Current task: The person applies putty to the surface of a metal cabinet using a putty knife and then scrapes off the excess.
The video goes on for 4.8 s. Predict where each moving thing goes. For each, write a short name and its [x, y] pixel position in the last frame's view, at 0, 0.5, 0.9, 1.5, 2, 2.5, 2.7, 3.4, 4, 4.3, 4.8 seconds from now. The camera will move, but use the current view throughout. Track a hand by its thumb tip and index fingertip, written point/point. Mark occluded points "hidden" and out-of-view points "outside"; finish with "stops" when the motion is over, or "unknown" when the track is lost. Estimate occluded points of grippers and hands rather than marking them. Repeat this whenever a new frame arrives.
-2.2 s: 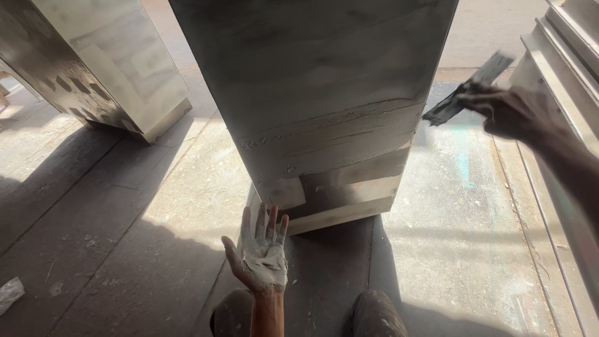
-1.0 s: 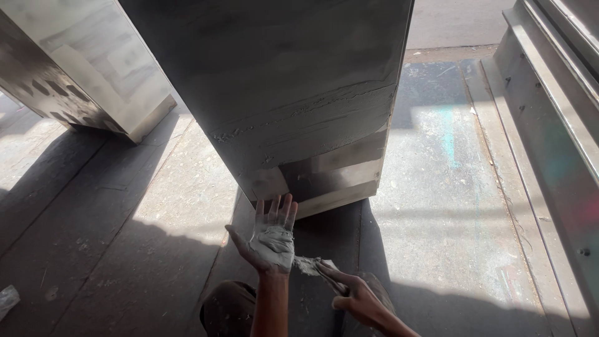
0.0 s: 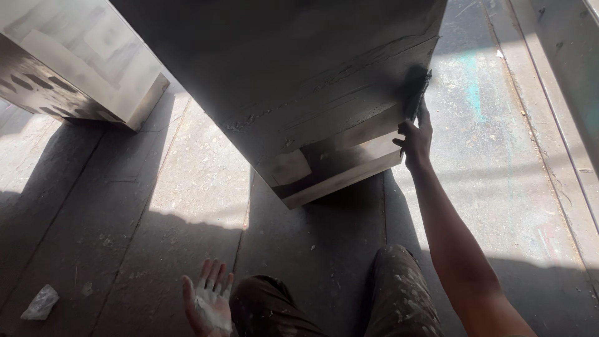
wide putty knife: [418, 98] [277, 152] [194, 268] [289, 239] [259, 107] [476, 62] [430, 143] [352, 210] [409, 39] outside [359, 218]
left hand: [183, 277]/[208, 267] outside [150, 311]/[142, 276] [147, 291]/[181, 228] [168, 290]/[196, 230] [206, 267]/[229, 218] [282, 217]/[279, 191] [320, 220]/[304, 160] [232, 226]/[281, 182] [249, 231]/[294, 193] [326, 215]/[319, 194]
right hand: [400, 124]/[419, 97] [247, 181]/[283, 160] [223, 293]/[204, 254] [319, 262]/[285, 235] [296, 129]/[273, 115] [498, 85]/[467, 70] [452, 176]/[439, 146] [377, 266]/[349, 223] [427, 88]/[402, 49] [429, 38]/outside [387, 246]/[363, 217]

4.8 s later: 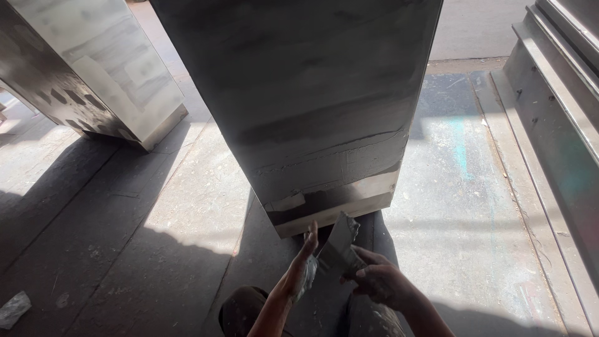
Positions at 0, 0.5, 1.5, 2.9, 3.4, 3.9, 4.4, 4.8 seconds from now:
wide putty knife: [341, 248] [297, 288] [314, 270] [313, 209] [201, 273] [281, 285] [262, 202] [172, 186]
left hand: [308, 237]/[307, 224] [257, 220]/[261, 208] [245, 261]/[261, 237] outside outside/[152, 319] [168, 294]/[200, 247] [161, 327]/[190, 279] [154, 296]/[180, 239]
right hand: [363, 275]/[345, 249] [328, 316]/[318, 291] [329, 288]/[317, 275] [291, 224]/[318, 209] [213, 296]/[211, 261] [298, 313]/[273, 282] [269, 216]/[271, 201] [216, 237]/[190, 202]

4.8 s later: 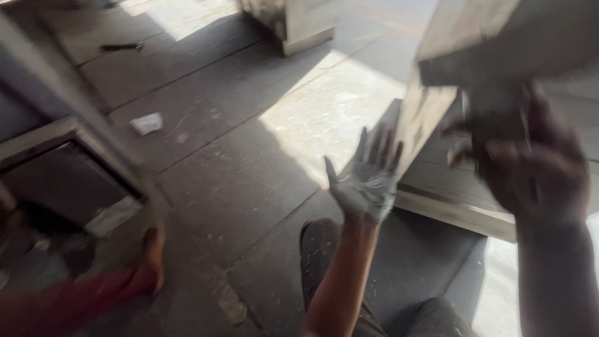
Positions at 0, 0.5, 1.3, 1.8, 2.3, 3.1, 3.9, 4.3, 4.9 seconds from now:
wide putty knife: [501, 70] [448, 194] outside [493, 283] [554, 278] outside [516, 287] [483, 252] [367, 177]
left hand: [323, 158]/[370, 128] [273, 173]/[315, 138] [341, 189]/[378, 173] [498, 254]/[467, 233] [562, 244]/[525, 194] [447, 184]/[491, 186] [438, 210]/[489, 205] [393, 208]/[421, 210] [327, 217]/[354, 217]
right hand: [499, 147]/[493, 98] [451, 234]/[448, 195] outside [512, 329]/[488, 292] outside/[531, 288] outside [532, 331]/[513, 309] [493, 291]/[486, 258] [312, 254]/[272, 258]

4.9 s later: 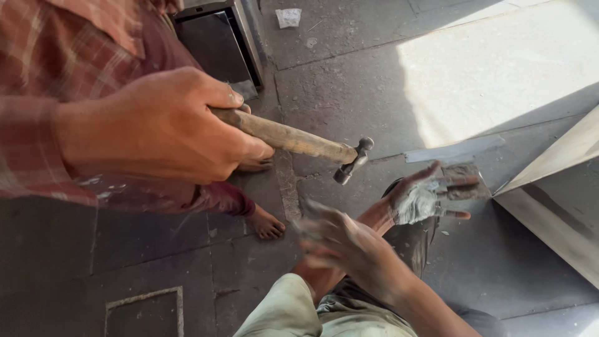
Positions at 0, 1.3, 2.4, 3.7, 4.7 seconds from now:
wide putty knife: [457, 161] hidden hidden [526, 299] outside
right hand: [355, 213]/[318, 203] outside outside outside/[545, 310] outside

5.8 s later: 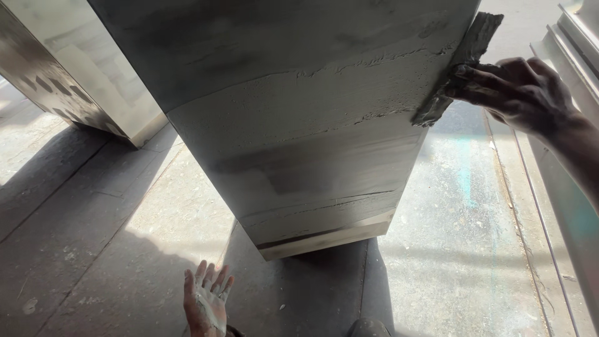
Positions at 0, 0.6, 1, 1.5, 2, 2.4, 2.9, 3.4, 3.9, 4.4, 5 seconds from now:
wide putty knife: [461, 71] [343, 250] [266, 261] [207, 118] [425, 91] [454, 192] [333, 315] [274, 298] [240, 180] [430, 130] [332, 299]
left hand: [188, 269]/[205, 265] [284, 257]/[270, 196] [114, 302]/[163, 232] [113, 302]/[162, 240] [153, 287]/[198, 233] [240, 255]/[264, 218] [300, 245]/[290, 222] [207, 312]/[222, 246] [126, 334]/[177, 266] [161, 305]/[207, 252] [314, 231]/[321, 233]
right hand: [487, 94]/[458, 95] [353, 308]/[337, 266] [298, 285]/[260, 257] [255, 145]/[216, 132] [465, 108]/[431, 93] [469, 235]/[461, 194] outside/[346, 315] outside/[291, 303] [273, 201]/[246, 192] [454, 154]/[422, 149] outside/[337, 301]

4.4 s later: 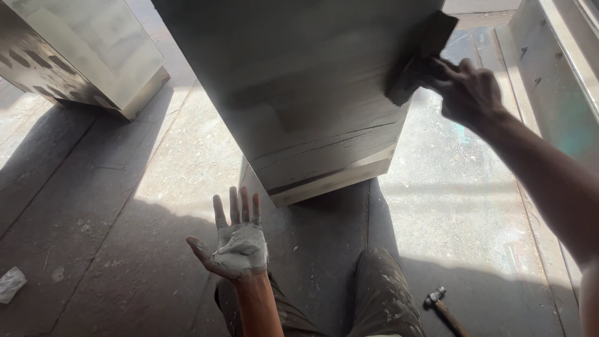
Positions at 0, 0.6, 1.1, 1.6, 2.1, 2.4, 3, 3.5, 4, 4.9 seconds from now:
wide putty knife: [421, 61] [339, 228] outside [418, 39] [365, 176] [331, 223] [316, 203] [352, 161] [404, 44] [420, 41]
left hand: [185, 240]/[218, 197] [317, 169]/[322, 176] [281, 179]/[295, 181] [283, 194]/[297, 195] [335, 174]/[328, 166] [312, 160]/[324, 166] [253, 186]/[274, 147] [286, 157]/[305, 125] [256, 145]/[277, 137] [273, 176]/[287, 171]
right hand: [445, 82]/[414, 81] [372, 257]/[344, 231] outside [404, 83]/[413, 36] [389, 210]/[373, 179] [373, 241]/[357, 218] [337, 241]/[325, 200] [384, 193]/[357, 152] [430, 96]/[423, 42] [417, 72]/[413, 38]

